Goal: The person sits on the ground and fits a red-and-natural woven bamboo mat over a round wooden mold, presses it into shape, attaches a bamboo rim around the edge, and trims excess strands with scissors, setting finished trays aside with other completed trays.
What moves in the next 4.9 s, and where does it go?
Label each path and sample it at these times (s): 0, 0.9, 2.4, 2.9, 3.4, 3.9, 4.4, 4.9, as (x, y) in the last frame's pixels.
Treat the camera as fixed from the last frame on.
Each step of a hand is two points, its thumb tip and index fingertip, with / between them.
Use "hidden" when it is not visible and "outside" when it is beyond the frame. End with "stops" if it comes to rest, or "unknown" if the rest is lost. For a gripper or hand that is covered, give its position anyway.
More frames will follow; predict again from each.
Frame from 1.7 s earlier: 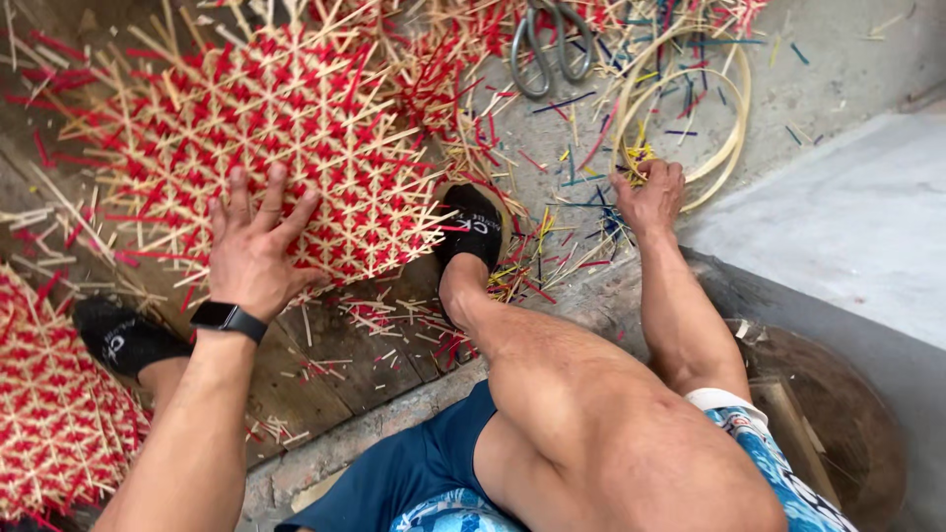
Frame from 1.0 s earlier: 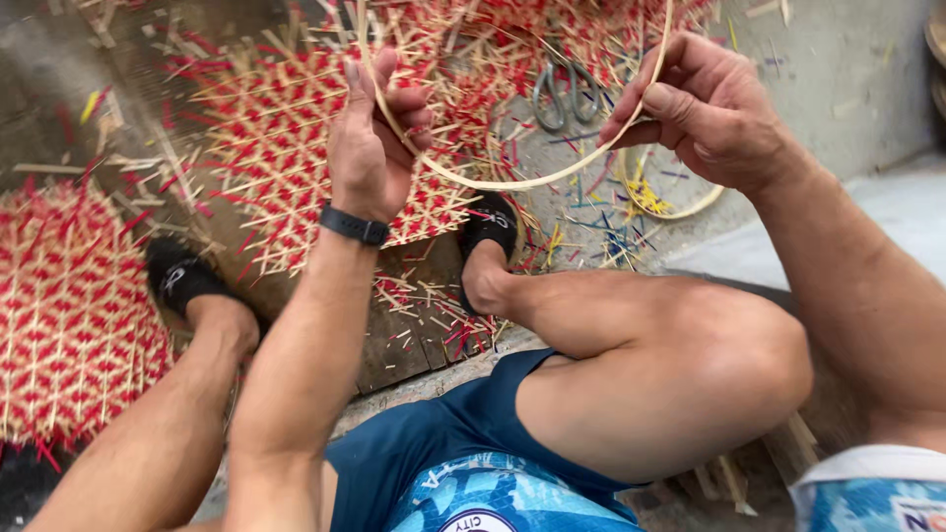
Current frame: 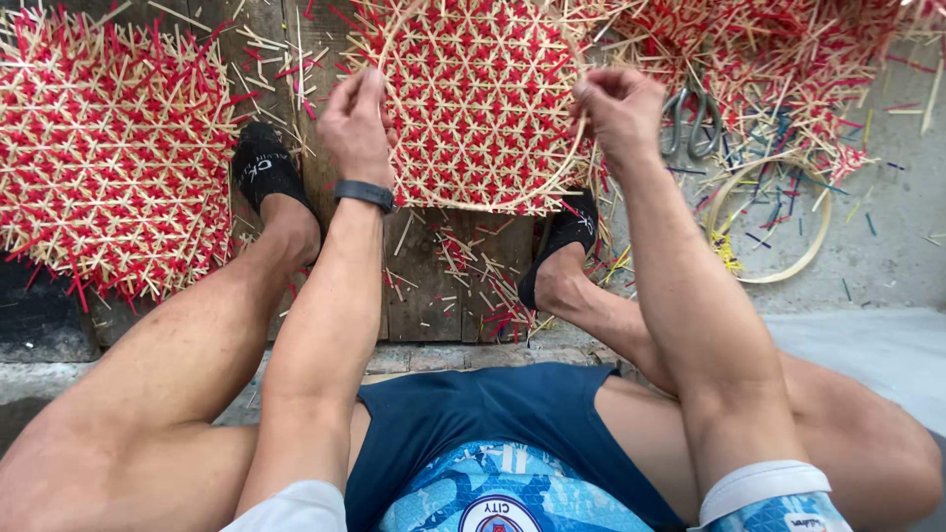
red-and-natural woven bamboo mat: (480, 103) (480, 103) (480, 106) (468, 128) (488, 82) (461, 129) (479, 123) (483, 123)
bamboo rim hoop: (480, 96) (461, 120) (484, 117) (468, 140) (489, 78) (455, 135) (473, 132) (480, 129)
round wooden mold: hidden hidden hidden hidden hidden (456, 130) (473, 128) (480, 127)
large metal scissors: (689, 115) (689, 115) (689, 115) (689, 115) (689, 115) (675, 117) (667, 187) (561, 170)
left hand: (372, 71)/(370, 66) (383, 103)/(372, 94) unknown
right hand: (579, 85)/(583, 85) (539, 96)/(543, 89) (434, 214)/(433, 138) (507, 36)/(509, 82) unknown

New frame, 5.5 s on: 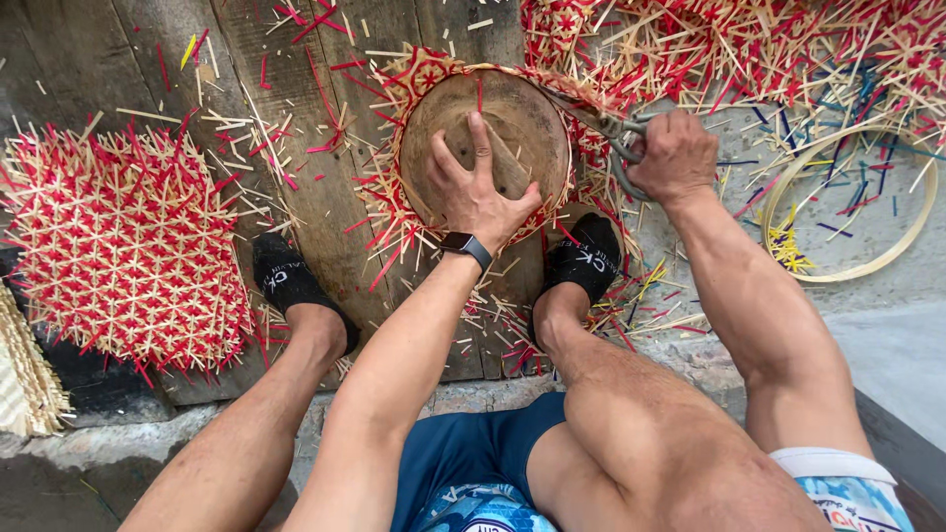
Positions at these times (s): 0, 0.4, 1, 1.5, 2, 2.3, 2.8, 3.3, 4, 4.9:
red-and-natural woven bamboo mat: (480, 157) (478, 158) (491, 163) (485, 168) (491, 178) (489, 179) (485, 179) (481, 180) (483, 188) (475, 203)
bamboo rim hoop: (485, 154) (483, 155) (496, 167) (488, 175) (492, 185) (490, 186) (486, 182) (481, 182) (483, 190) (475, 205)
round wooden mold: (485, 152) (483, 154) (497, 167) (489, 175) (494, 183) (491, 186) (487, 182) (483, 185) (483, 192) (476, 205)
large metal scissors: (610, 130) (625, 135) (577, 118) (583, 121) (603, 127) (583, 124) (592, 124) (604, 129) (566, 123) (562, 132)
left hand: (535, 185)/(474, 110) (532, 191)/(474, 113) (528, 221)/(511, 130) (511, 237)/(515, 142) (503, 231)/(501, 143) (496, 236)/(522, 151) (499, 232)/(524, 159) (504, 253)/(516, 182) (516, 223)/(459, 149) (465, 263)/(517, 185)
right hand: (627, 141)/(649, 132) (613, 149)/(662, 120) (603, 139)/(646, 111) (622, 125)/(636, 113) (626, 124)/(652, 117) (613, 132)/(637, 112) (617, 131)/(640, 115) (622, 125)/(632, 107) (594, 136)/(612, 109) (589, 115)/(604, 112)

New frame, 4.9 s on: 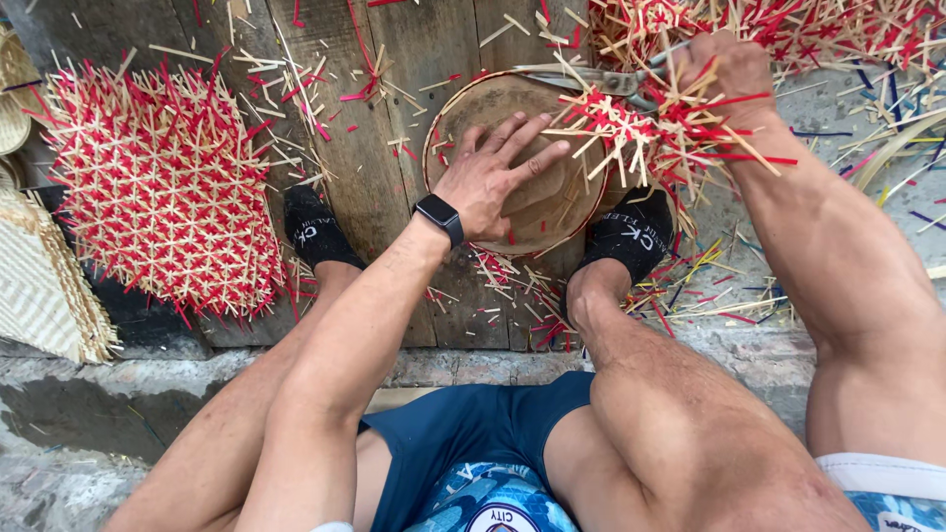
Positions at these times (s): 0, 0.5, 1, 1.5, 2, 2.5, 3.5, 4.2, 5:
red-and-natural woven bamboo mat: (514, 163) (514, 165) hidden hidden hidden hidden hidden hidden (504, 63)
bamboo rim hoop: (514, 164) (514, 165) (510, 159) (510, 159) (515, 167) (515, 166) (504, 128) (492, 130) (485, 47)
round wooden mold: (516, 164) (515, 165) (509, 157) (509, 157) (515, 168) (514, 168) (504, 128) (494, 130) (568, 102)
large metal scissors: (621, 84) (669, 24) (784, 201) outside (742, 59) stops
left hand: (499, 228)/(563, 144) (497, 230)/(578, 162) (574, 194)/(607, 171) (543, 164)/(571, 142) (520, 72)/(508, 70) (440, 97)/(426, 89) (465, 190)/(470, 183) (468, 202)/(457, 177) (446, 116)/(441, 63)
right hand: (654, 65)/(673, 62) (689, 64)/(715, 46) (765, 229)/(773, 219) outside (598, 154)/(602, 151) (593, 169)/(597, 165) (585, 171)/(587, 171) (569, 167)/(604, 120) (605, 124)/(593, 85)

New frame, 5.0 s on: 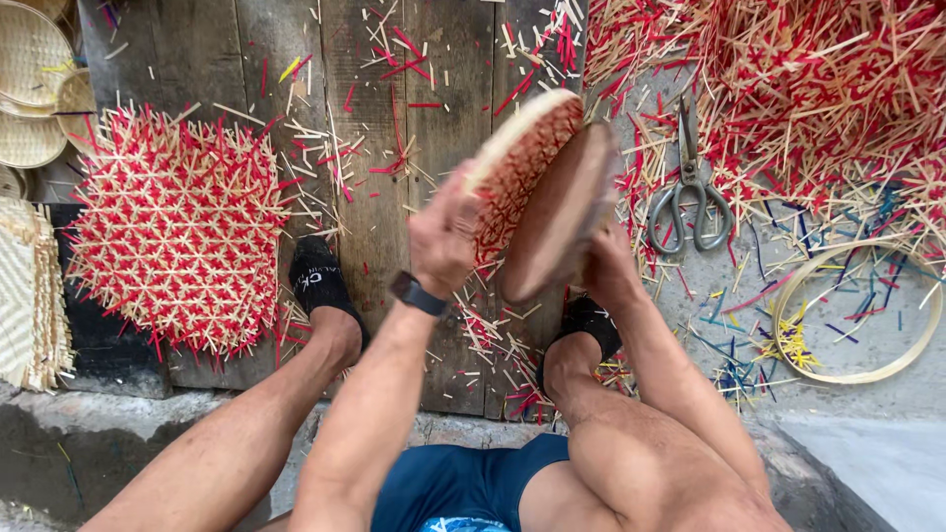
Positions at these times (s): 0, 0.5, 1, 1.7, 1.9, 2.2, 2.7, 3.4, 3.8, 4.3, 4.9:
red-and-natural woven bamboo mat: (517, 177) (458, 196) hidden hidden hidden hidden hidden hidden hidden hidden hidden
red-and-natural woven bamboo mat: (177, 229) (177, 229) (177, 229) (181, 222) (181, 227) (183, 226) (285, 200) (491, 194) (473, 203) (486, 206) (486, 206)
bamboo rim hoop: (517, 170) (458, 196) hidden hidden hidden hidden hidden hidden hidden hidden hidden
bamboo rim hoop: (859, 310) (859, 310) (859, 310) (859, 310) (859, 310) (859, 310) (859, 310) (859, 310) (859, 310) outside outside
round wooden mold: (562, 211) (692, 243) (605, 228) (482, 186) (482, 186) (482, 186) (482, 186) hidden hidden hidden hidden
left hand: (469, 208)/(467, 169) (423, 243)/(432, 256) (528, 183)/(536, 198) (285, 244)/(232, 218) (278, 242)/(237, 214) (267, 242)/(244, 236) (378, 325)/(373, 297) (412, 208)/(400, 191) (392, 221)/(368, 196) (350, 204)/(305, 163) (587, 318)/(595, 289)
right hand: (586, 231)/(576, 200) (741, 272)/(702, 229) (668, 229)/(624, 205) (587, 248)/(579, 245) (582, 244)/(574, 241) (578, 252)/(569, 250) (590, 257)/(567, 252) (567, 218)/(574, 200) (677, 238)/(699, 230) (790, 369)/(799, 370) outside

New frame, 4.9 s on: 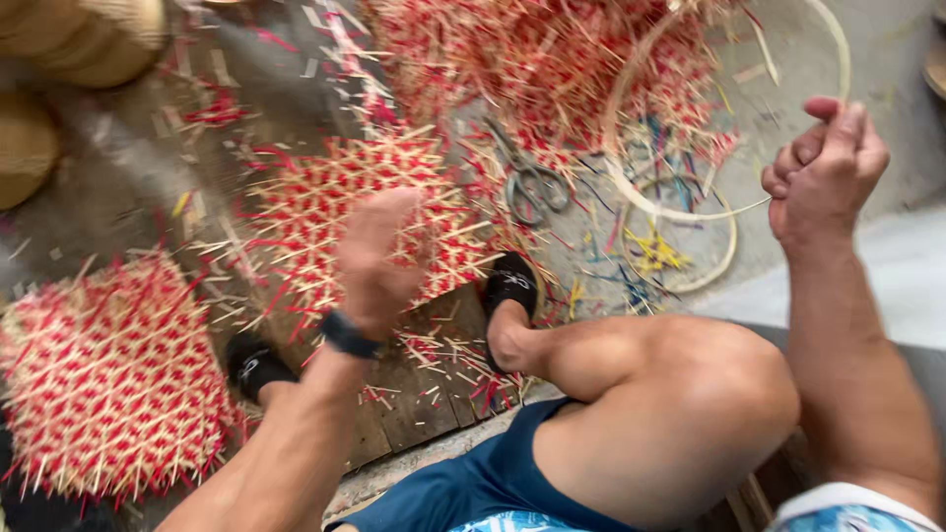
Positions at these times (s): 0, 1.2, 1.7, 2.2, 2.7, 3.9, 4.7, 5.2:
bamboo rim hoop: (727, 100) (453, 271) (333, 184) (338, 171) (399, 237) (388, 226) (390, 227) (392, 217)
left hand: (433, 228)/(418, 196) (283, 132)/(338, 210) (225, 162)/(280, 198) (202, 191)/(228, 204) (268, 195)/(260, 227) (321, 257)/(310, 250) (321, 254)/(315, 248) (318, 235)/(312, 228)
right hand: (842, 111)/(807, 123) (348, 216)/(320, 199) (331, 193)/(331, 176) (387, 92)/(393, 99) (416, 126)/(458, 157) (439, 195)/(437, 178) (442, 196)/(442, 192) (433, 190)/(441, 178)

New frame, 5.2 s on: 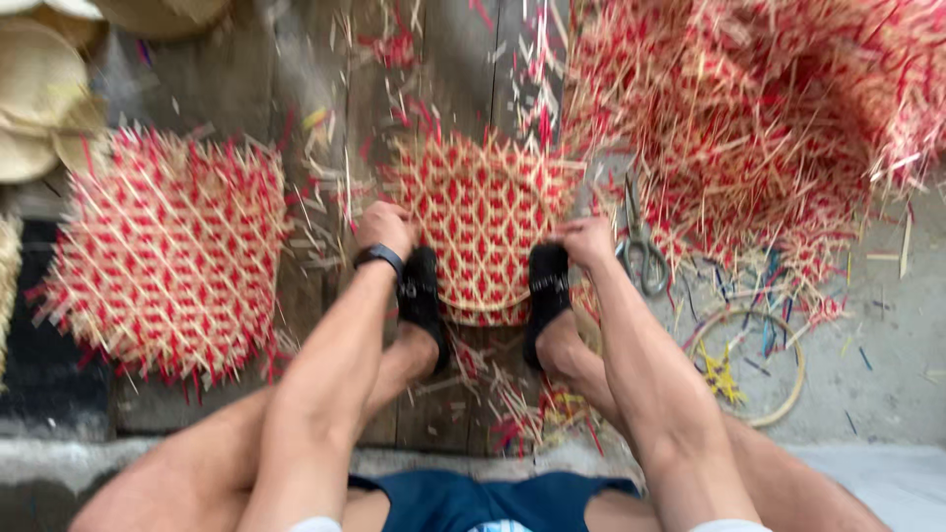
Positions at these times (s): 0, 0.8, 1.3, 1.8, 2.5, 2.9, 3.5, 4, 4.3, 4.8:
red-and-natural woven bamboo mat: (483, 229) (481, 240) (482, 241) (483, 242) (498, 259) (502, 261) (504, 249) (515, 256) stops
bamboo rim hoop: (485, 229) (480, 245) (480, 245) (480, 240) (489, 263) (493, 269) (495, 257) (505, 262) (504, 266) (505, 270)
large metal scissors: (639, 248) (639, 248) (639, 248) (639, 248) (625, 252) (631, 303) (578, 271) (589, 271) (586, 268) (583, 261)
left hand: (417, 218)/(414, 208) (490, 163)/(487, 172) (471, 149)/(464, 158) (472, 181)/(443, 197) (460, 341)/(469, 320) (495, 322)/(514, 236) (525, 275)/(477, 223) (520, 294)/(511, 227) (513, 304)/(520, 235) (506, 307)/(504, 232)
right hand: (543, 230)/(554, 222) (512, 180)/(533, 185) (529, 173)/(531, 183) (793, 230)/(805, 231) (610, 279)/(638, 264) (620, 330)/(632, 327) (582, 292)/(603, 289) (594, 285)/(612, 278) (598, 279)/(610, 274) (591, 272)/(613, 265)

